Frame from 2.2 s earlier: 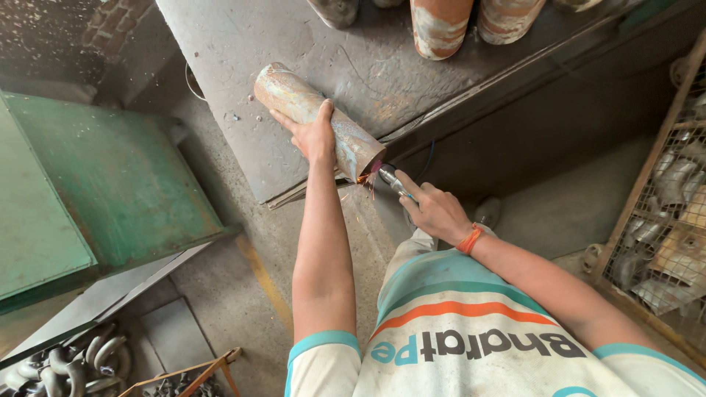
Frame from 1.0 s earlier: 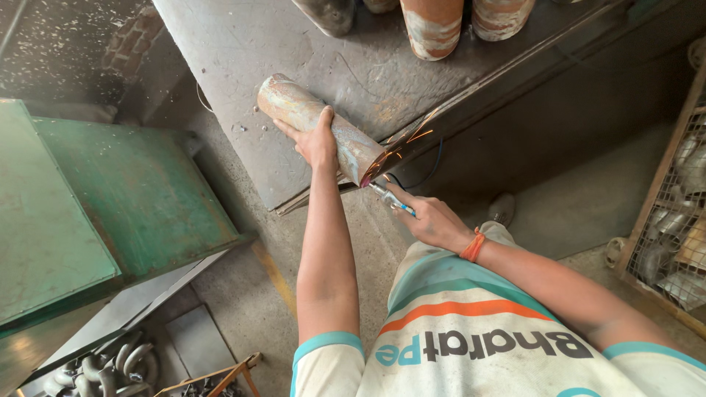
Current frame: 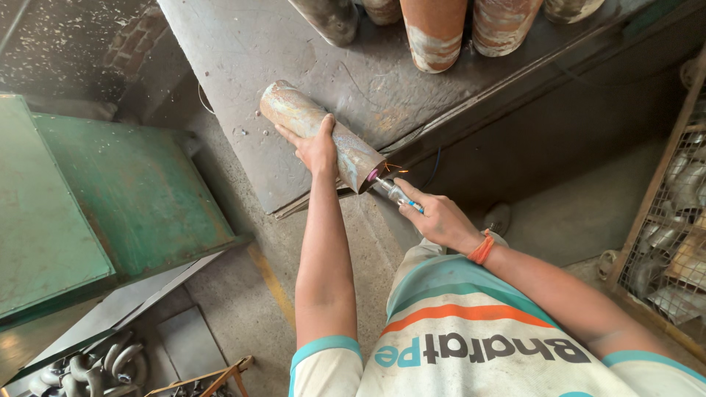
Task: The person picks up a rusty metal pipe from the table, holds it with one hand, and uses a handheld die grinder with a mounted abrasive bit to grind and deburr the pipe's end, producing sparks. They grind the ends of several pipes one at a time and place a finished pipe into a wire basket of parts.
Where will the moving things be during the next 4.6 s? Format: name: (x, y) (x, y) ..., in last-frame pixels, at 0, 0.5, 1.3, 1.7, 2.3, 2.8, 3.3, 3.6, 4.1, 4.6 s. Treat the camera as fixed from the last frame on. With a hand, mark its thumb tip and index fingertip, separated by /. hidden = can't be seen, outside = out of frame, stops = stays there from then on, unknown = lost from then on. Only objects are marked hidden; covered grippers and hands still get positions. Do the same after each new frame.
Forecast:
die grinder with pink bit: (397, 194) (405, 187) (405, 192) (397, 199) (391, 203) (400, 196) (432, 182) (431, 179) (413, 185) (403, 190)
right hand: (401, 209)/(398, 178) (411, 202)/(408, 170) (409, 207)/(406, 177) (402, 212)/(398, 184) (398, 217)/(393, 188) (406, 210)/(405, 183) (432, 196)/(438, 165) (428, 192)/(433, 160) (416, 196)/(416, 165) (405, 204)/(403, 171)

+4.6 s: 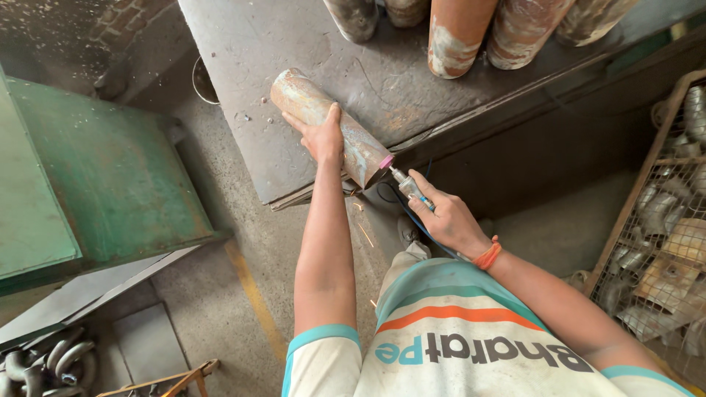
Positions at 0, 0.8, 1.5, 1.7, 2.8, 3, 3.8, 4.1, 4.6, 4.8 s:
die grinder with pink bit: (410, 187) (390, 215) (390, 211) (387, 215) (417, 185) (420, 182) (411, 186) (416, 182) (387, 214) (390, 209)
right hand: (412, 201)/(412, 170) (395, 229)/(390, 198) (394, 227)/(388, 195) (393, 229)/(386, 198) (418, 197)/(421, 171) (421, 194)/(423, 166) (414, 202)/(415, 170) (418, 193)/(421, 170) (393, 227)/(386, 197) (395, 225)/(389, 193)

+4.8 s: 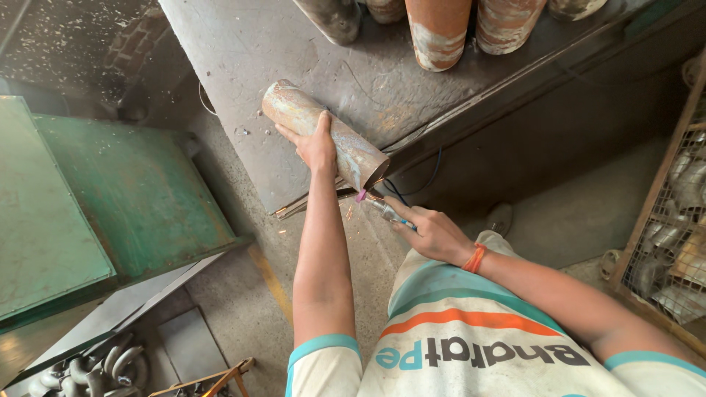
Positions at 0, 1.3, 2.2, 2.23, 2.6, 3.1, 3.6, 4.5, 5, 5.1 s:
die grinder with pink bit: (389, 212) (456, 182) (424, 199) (422, 198) (412, 196) (412, 188) (407, 193) (398, 212) (402, 202) (401, 202)
left hand: (326, 115)/(272, 126) (316, 139)/(316, 101) (325, 116)/(272, 131) stops
right hand: (396, 227)/(388, 196) (451, 197)/(464, 163) (425, 216)/(426, 180) (424, 216)/(424, 180) (418, 210)/(413, 180) (417, 202)/(411, 171) (414, 210)/(407, 180) (404, 224)/(397, 195) (409, 215)/(404, 185) (408, 216)/(404, 187)

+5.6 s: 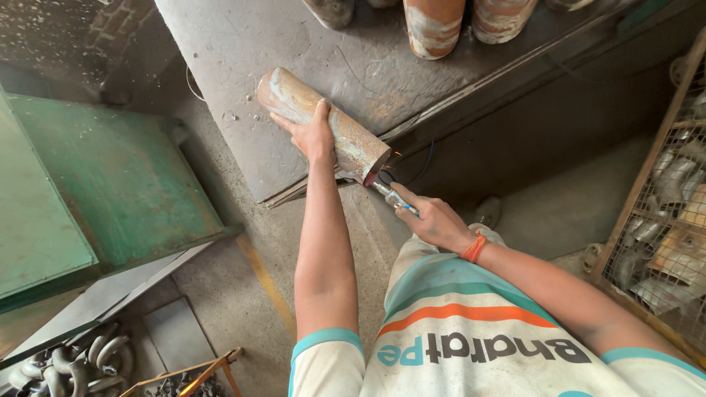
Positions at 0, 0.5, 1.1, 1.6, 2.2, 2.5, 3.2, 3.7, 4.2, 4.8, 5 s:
die grinder with pink bit: (394, 197) (393, 196) (398, 190) (407, 180) (402, 191) (430, 174) (407, 183) (392, 204) (398, 195) (416, 172) (412, 174)
right hand: (398, 211)/(393, 181) (398, 211)/(393, 181) (402, 204)/(398, 174) (411, 194)/(409, 163) (408, 204)/(406, 178) (431, 186)/(433, 156) (409, 198)/(406, 163) (397, 219)/(389, 187) (405, 210)/(400, 181) (419, 186)/(420, 157) (415, 189)/(416, 157)

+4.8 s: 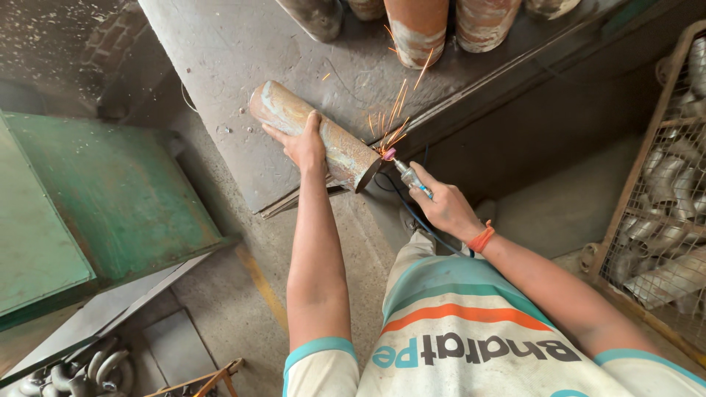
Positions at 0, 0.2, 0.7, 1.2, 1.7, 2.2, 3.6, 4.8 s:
rusty metal pipe: (314, 136) (315, 136) (315, 135) (314, 135) (317, 135) (319, 133) (310, 131) outside
die grinder with pink bit: (410, 179) (406, 181) (402, 180) (393, 191) (410, 178) (388, 208) (484, 188) (688, 361)
left hand: (315, 116)/(259, 127) (316, 116)/(260, 127) (317, 114)/(259, 125) (316, 116)/(259, 126) (319, 115)/(261, 126) (321, 115)/(263, 125) (313, 106)/(270, 115) outside
right hand: (414, 192)/(414, 163) (410, 195)/(410, 164) (407, 193)/(406, 161) (398, 208)/(395, 174) (413, 189)/(414, 164) (394, 220)/(389, 194) (470, 206)/(498, 167) (680, 355)/(686, 353)

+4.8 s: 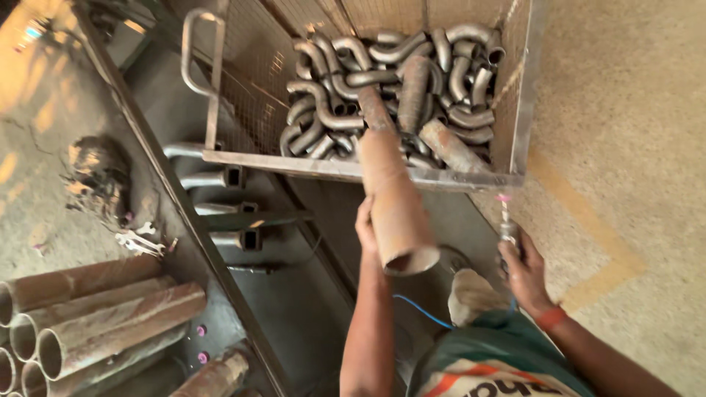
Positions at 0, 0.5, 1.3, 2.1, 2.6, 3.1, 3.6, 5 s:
rusty metal pipe: (395, 202) (408, 133) hidden hidden hidden hidden hidden hidden
die grinder with pink bit: (509, 234) (488, 224) (349, 346) outside outside outside outside outside
grey metal pipe: (124, 366) (124, 366) (124, 366) (124, 366) outside outside outside outside
left hand: (369, 199)/(406, 189) (377, 177)/(385, 164) outside outside outside outside outside outside
right hand: (502, 246)/(503, 230) (483, 234)/(484, 215) (354, 360)/(338, 338) outside outside outside outside outside

